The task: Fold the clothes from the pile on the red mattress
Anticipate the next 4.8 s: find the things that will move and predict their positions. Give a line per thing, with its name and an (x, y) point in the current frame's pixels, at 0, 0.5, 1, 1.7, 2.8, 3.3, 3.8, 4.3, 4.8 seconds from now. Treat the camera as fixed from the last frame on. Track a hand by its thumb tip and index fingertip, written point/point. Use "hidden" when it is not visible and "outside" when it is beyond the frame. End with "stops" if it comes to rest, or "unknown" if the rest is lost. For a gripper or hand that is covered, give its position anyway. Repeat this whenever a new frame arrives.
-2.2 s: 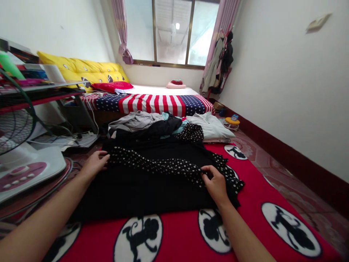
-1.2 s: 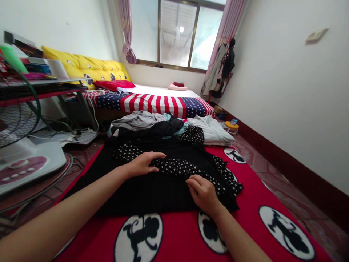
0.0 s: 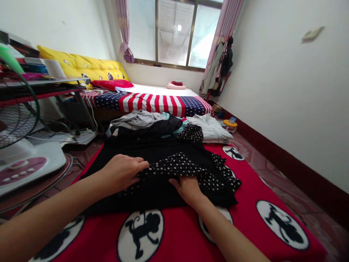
black top with polka-dot sleeves: (162, 170) (161, 168) (161, 169) (161, 168) (163, 169) (161, 169) (160, 168) (161, 166) (156, 166)
left hand: (136, 174)/(144, 170) (107, 169)/(119, 168) (96, 178)/(106, 176) (148, 192)/(155, 185) (182, 162)/(185, 161) (174, 178)/(177, 165) (118, 189)/(113, 173) (165, 180)/(165, 166) (163, 181)/(163, 167)
right hand: (172, 179)/(174, 168) (172, 180)/(173, 170) (178, 177)/(175, 170) (207, 188)/(205, 182) (214, 190)/(214, 188) (172, 177)/(173, 160) (170, 180)/(170, 165) (172, 179)/(171, 165) (182, 183)/(187, 165)

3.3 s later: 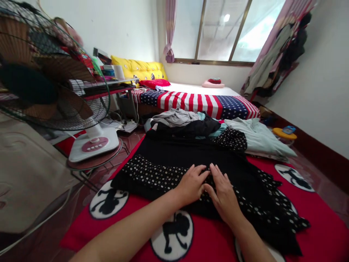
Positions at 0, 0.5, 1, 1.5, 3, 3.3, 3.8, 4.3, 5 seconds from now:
black top with polka-dot sleeves: (194, 172) (193, 170) (194, 168) (188, 167) (188, 169) (189, 170) (187, 184) (189, 192) (189, 197)
left hand: (208, 185)/(212, 172) (153, 179)/(150, 163) (197, 184)/(198, 169) (194, 185)/(196, 169) (190, 208)/(197, 184) (140, 191)/(162, 177) (116, 200)/(147, 191) (151, 196)/(160, 187) unknown
right hand: (205, 184)/(209, 165) (202, 185)/(204, 170) (204, 185)/(205, 170) (216, 193)/(223, 175) (270, 237)/(256, 208) (273, 228)/(248, 200) (302, 259)/(262, 226) (279, 247)/(263, 222) (225, 135)/(237, 135)

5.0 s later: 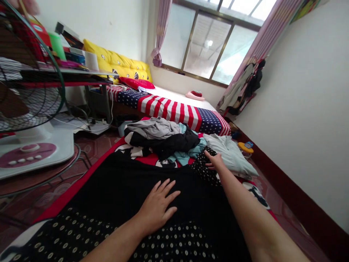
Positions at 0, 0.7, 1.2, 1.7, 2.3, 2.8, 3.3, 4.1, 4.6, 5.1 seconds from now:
black top with polka-dot sleeves: (161, 222) (155, 234) (158, 238) (157, 233) (159, 238) (158, 242) (159, 241) (152, 241) (150, 234) (150, 234)
right hand: (203, 152)/(213, 152) (274, 207)/(275, 200) (211, 224)/(206, 209) (195, 207)/(193, 200) (202, 211)/(198, 203) (202, 221)/(196, 222) (203, 220)/(199, 223) (229, 208)/(225, 203) (232, 209)/(227, 204) (224, 211)/(219, 206)

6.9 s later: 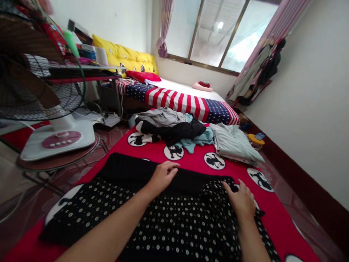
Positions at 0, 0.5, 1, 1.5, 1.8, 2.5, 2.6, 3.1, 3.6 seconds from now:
black top with polka-dot sleeves: (165, 210) (165, 208) (176, 181) (177, 184) (174, 185) (169, 184) stops
left hand: (177, 168)/(180, 166) (141, 166)/(132, 165) (157, 145)/(154, 135) (165, 169)/(166, 157) (164, 169)/(165, 159) (163, 168)/(163, 163) (163, 168)/(164, 165) (163, 165)/(165, 163) (130, 147)/(142, 146)
right hand: (225, 182)/(239, 179) (223, 185)/(226, 187) (229, 163)/(241, 156) (211, 180)/(210, 172) (225, 186)/(223, 178) (245, 211)/(243, 203) (247, 204)/(252, 197) (274, 195)/(276, 194) (222, 181)/(218, 174)

